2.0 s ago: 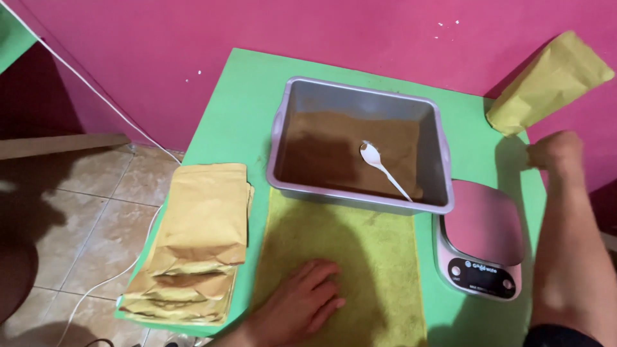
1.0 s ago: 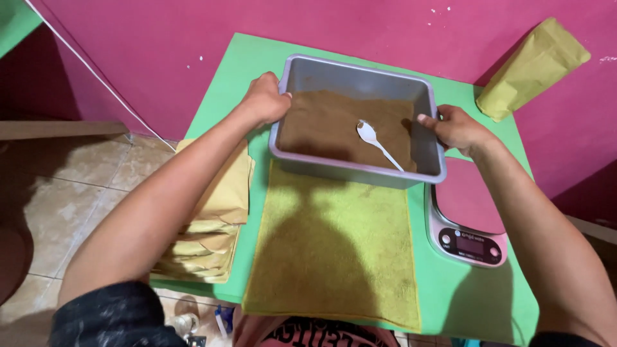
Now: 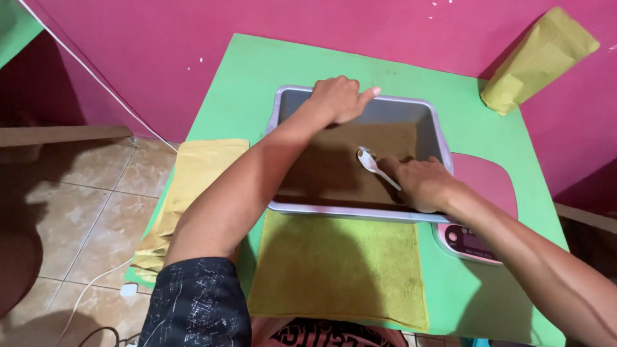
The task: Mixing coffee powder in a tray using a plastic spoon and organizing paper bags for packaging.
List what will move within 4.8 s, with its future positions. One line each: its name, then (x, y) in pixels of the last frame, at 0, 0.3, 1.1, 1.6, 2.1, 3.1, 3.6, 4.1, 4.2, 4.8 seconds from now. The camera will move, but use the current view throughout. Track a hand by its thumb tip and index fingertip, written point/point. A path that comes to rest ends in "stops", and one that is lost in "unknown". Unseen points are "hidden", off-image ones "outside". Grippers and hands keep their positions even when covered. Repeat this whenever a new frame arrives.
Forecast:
white plastic spoon: (380, 172) (385, 150) (411, 122) (410, 121) (387, 138) (419, 189) (427, 189) stops
left hand: (373, 88)/(351, 95) (372, 93)/(350, 102) (370, 91)/(350, 102) (368, 91)/(348, 99) (368, 92)/(348, 99) (371, 93)/(352, 94) (367, 88)/(352, 86) (368, 88)/(354, 80) (368, 88)/(354, 78) (366, 89)/(345, 103)
right hand: (397, 196)/(390, 178) (404, 164)/(407, 163) (421, 132)/(426, 120) (427, 117)/(423, 120) (397, 133)/(401, 142) (443, 191)/(447, 202) (395, 142)/(398, 144) (386, 131)/(392, 132) (402, 131)/(382, 127) (405, 131)/(408, 132)

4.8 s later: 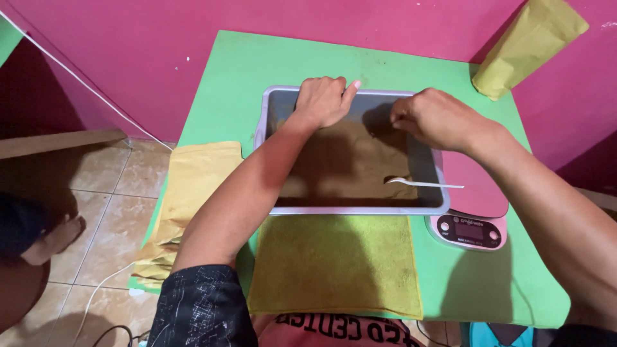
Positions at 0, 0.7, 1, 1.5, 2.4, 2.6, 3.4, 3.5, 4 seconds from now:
white plastic spoon: (422, 184) (422, 184) (422, 184) (413, 179) (405, 140) (403, 130) (387, 139) (385, 140) (375, 151)
right hand: (397, 126)/(400, 127) (391, 140)/(395, 142) (399, 152)/(406, 150) (424, 189)/(425, 179) (418, 135)/(418, 142) (418, 127)/(418, 138) (389, 130)/(389, 134) (391, 128)/(390, 131) (382, 147)/(388, 141)

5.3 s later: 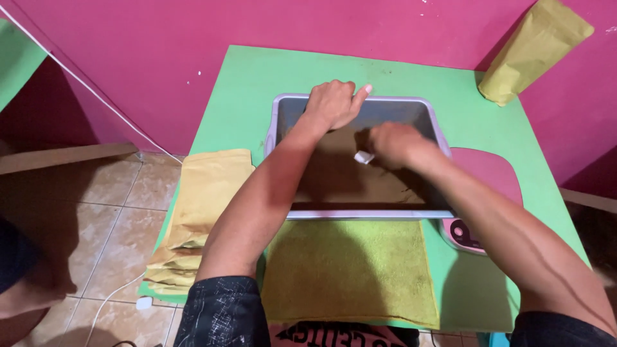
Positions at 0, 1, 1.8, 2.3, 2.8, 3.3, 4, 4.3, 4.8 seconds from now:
white plastic spoon: (370, 156) (387, 144) (393, 143) (397, 142) (370, 138) (350, 139) (332, 124) (301, 129) (317, 136)
left hand: (368, 90)/(347, 105) (365, 97)/(347, 103) (363, 96)/(346, 99) (351, 75)/(337, 91) (319, 56)/(319, 81) (314, 50)/(319, 78) (306, 70)/(313, 79) (299, 60)/(306, 78) (302, 48)/(309, 74)
right hand: (373, 156)/(377, 153) (393, 143)/(399, 138) (395, 123)/(397, 132) (410, 139)/(410, 141) (391, 142)/(383, 135) (358, 142)/(357, 137) (344, 122)/(342, 123) (321, 130)/(318, 131) (304, 122)/(309, 124)

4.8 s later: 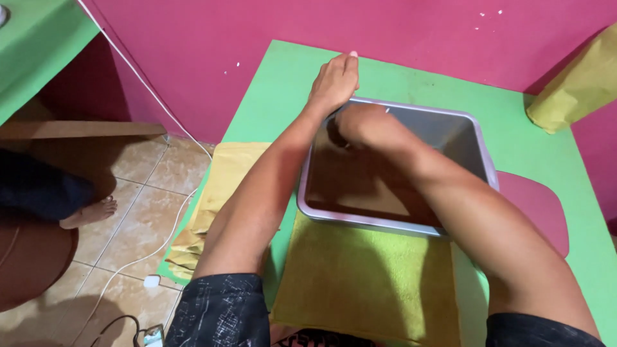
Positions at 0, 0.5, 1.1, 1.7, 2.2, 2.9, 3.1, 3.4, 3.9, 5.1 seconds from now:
white plastic spoon: (351, 143) (344, 159) (350, 185) (389, 167) (355, 176) (420, 165) (410, 201) (444, 181) (451, 173) (463, 208)
left hand: (351, 52)/(353, 79) (350, 54)/(351, 80) (370, 79)/(358, 92) (374, 83)/(359, 96) (372, 81)/(358, 85) (376, 88)/(357, 90) (377, 87)/(357, 91) (377, 87)/(357, 92) (375, 91)/(357, 89) (394, 85)/(373, 88)
right hand: (340, 127)/(344, 130) (344, 158)/(352, 155) (354, 185)/(360, 190) (384, 176)/(374, 178) (353, 173)/(348, 181) (409, 171)/(410, 179) (422, 196)/(413, 202) (444, 177)/(451, 187) (459, 169)/(459, 182) (439, 162)/(432, 158)

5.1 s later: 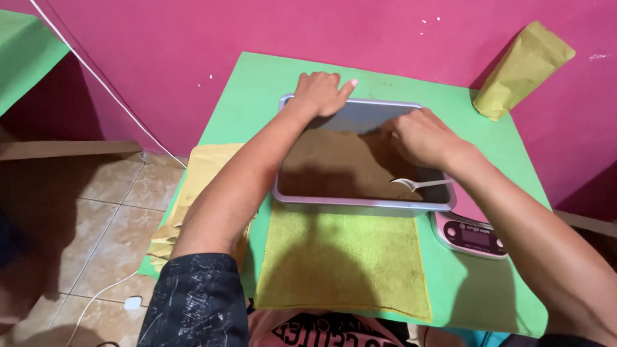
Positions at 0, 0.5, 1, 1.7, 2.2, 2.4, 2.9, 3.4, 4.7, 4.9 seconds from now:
white plastic spoon: (422, 184) (419, 176) (404, 142) (395, 133) (411, 131) (404, 144) (379, 135) (403, 148) (413, 179) (406, 167)
left hand: (353, 81)/(337, 86) (358, 98)/(342, 106) (358, 96)/(343, 106) (355, 95)/(341, 106) (356, 92)/(341, 107) (356, 92)/(342, 104) (342, 87)/(330, 95) stops
right hand: (398, 144)/(392, 143) (442, 167)/(444, 175) (414, 126)/(416, 131) (401, 123)/(404, 129) (432, 124)/(421, 128) (415, 139)/(416, 144) (391, 140)/(385, 136) (408, 127)/(407, 134) (410, 165)/(413, 177) (412, 151)/(411, 160)

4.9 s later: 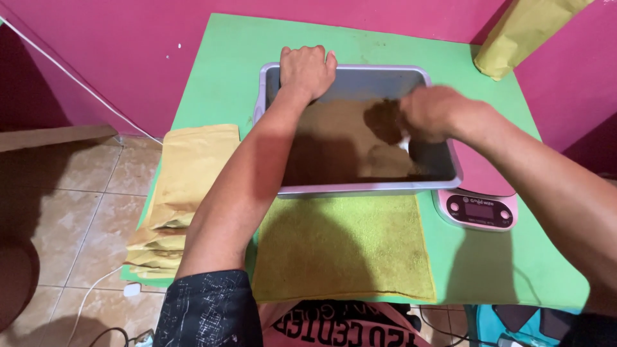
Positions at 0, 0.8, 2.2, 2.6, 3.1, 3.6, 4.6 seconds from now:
white plastic spoon: (406, 142) (405, 158) (318, 167) (299, 157) (382, 153) (385, 165) (396, 157)
left hand: (331, 53)/(318, 66) (333, 53)/(320, 67) (330, 52)/(318, 66) (318, 25)/(316, 42) (331, 55)/(317, 62) (330, 54)/(313, 65) (331, 52)/(314, 67)
right hand: (412, 123)/(411, 132) (401, 150)/(404, 157) (330, 155)/(334, 151) (306, 145)/(310, 147) (399, 133)/(403, 141) (390, 142)/(390, 151) (413, 153)/(405, 156)

